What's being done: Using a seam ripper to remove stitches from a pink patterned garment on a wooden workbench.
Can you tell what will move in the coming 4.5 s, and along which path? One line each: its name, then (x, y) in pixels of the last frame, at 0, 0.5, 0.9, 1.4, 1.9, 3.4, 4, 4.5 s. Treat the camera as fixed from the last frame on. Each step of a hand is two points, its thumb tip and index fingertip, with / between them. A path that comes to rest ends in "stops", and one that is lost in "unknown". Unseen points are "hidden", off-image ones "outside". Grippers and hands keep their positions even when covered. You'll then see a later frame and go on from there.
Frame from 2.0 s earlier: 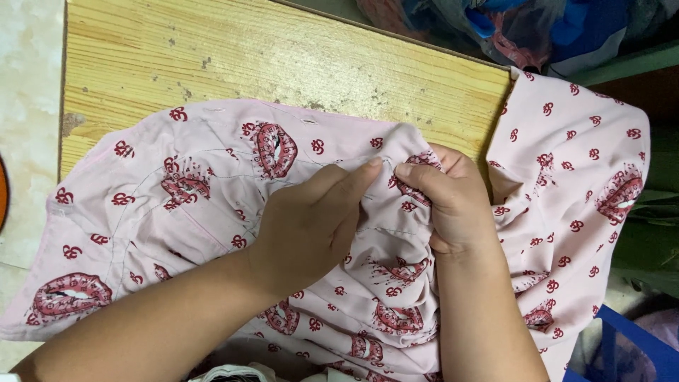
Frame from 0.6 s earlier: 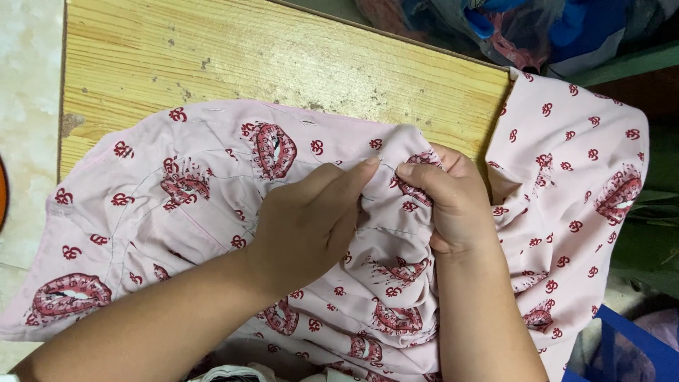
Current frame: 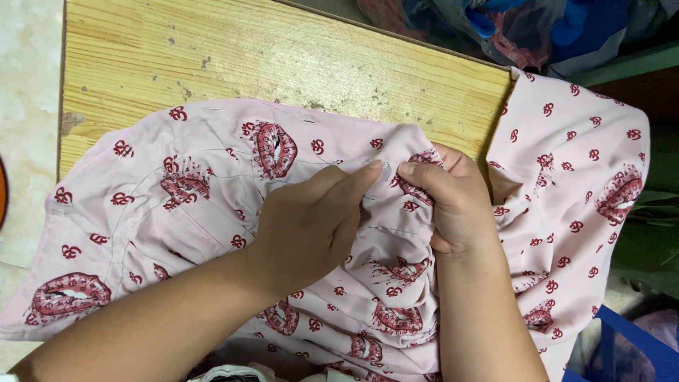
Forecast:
white-handled seam ripper: (383, 163) (384, 166) (382, 160) (385, 158) (372, 147) (379, 163) stops
left hand: (346, 199)/(373, 170) (344, 201)/(374, 173) (346, 196)/(372, 165) (347, 196)/(378, 163) (343, 184)/(364, 148) (346, 199)/(370, 170) (345, 198)/(370, 169) (345, 198)/(370, 163)
right hand: (402, 169)/(401, 165) (401, 169)/(401, 165) (398, 170)/(397, 166) (379, 176)/(381, 158) (380, 179)/(376, 162) (397, 166)/(397, 164) (397, 165)/(396, 164) (392, 169)/(392, 163)

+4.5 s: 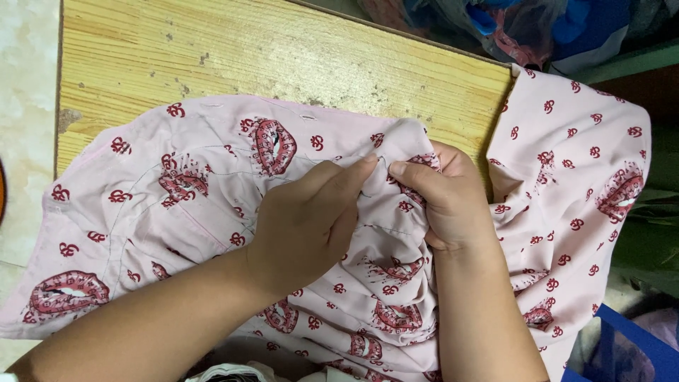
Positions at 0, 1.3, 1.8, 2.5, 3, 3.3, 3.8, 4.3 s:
white-handled seam ripper: (378, 157) (379, 152) (379, 159) (376, 152) (381, 163) (382, 163) (381, 163) (390, 179)
left hand: (344, 196)/(370, 161) (346, 194)/(369, 159) (344, 196)/(370, 165) (341, 191)/(367, 158) (345, 196)/(372, 168) (343, 196)/(373, 171) (343, 194)/(371, 170) (354, 207)/(387, 187)

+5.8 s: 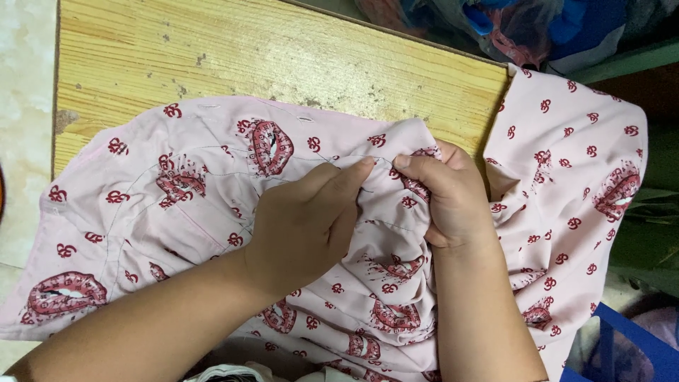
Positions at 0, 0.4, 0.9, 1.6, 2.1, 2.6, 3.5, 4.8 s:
left hand: (342, 196)/(366, 166) (343, 196)/(366, 165) (342, 193)/(367, 156) (343, 186)/(365, 152) (340, 187)/(364, 156) stops
right hand: (396, 163)/(395, 157) (396, 161)/(393, 154) (395, 163)/(396, 161) (376, 172)/(375, 152) (386, 163)/(387, 157) stops

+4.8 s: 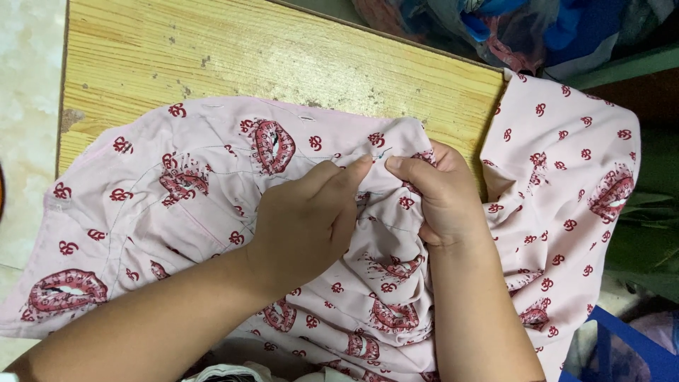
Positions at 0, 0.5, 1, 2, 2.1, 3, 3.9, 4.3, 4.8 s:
white-handled seam ripper: (375, 158) (374, 150) (335, 155) (332, 164) (339, 169) (333, 160) (322, 150) (323, 150) (343, 185)
left hand: (343, 193)/(367, 159) (344, 186)/(366, 151) (323, 159)/(345, 123) (357, 163)/(361, 172) (368, 174)/(378, 148) (355, 168)/(356, 185) (342, 150)/(324, 174) (340, 149)/(318, 178) (360, 171)/(364, 159)
right hand: (389, 161)/(389, 156) (381, 168)/(379, 157) (382, 173)/(383, 161) (381, 174)/(378, 160) (383, 172)/(377, 157) (377, 172)/(374, 164) (377, 180)/(371, 163) (370, 189)/(368, 175) (385, 169)/(384, 169)

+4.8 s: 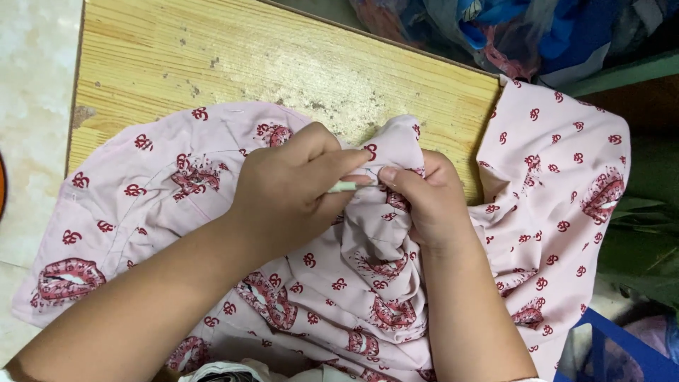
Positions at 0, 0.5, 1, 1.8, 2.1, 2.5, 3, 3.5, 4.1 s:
white-handled seam ripper: (344, 186) (305, 144) (314, 149) (344, 176) (341, 186) (368, 171) (367, 162) stops
left hand: (360, 173)/(364, 160) (324, 133)/(324, 147) (341, 142)/(340, 156) (360, 179)/(368, 160) (367, 187)/(357, 158) (342, 195)/(360, 171) stops
right hand: (384, 172)/(383, 172) (378, 175)/(372, 170) (376, 177)/(371, 173) (374, 182)/(370, 166) (383, 166)/(386, 167) (390, 161)/(395, 162) stops

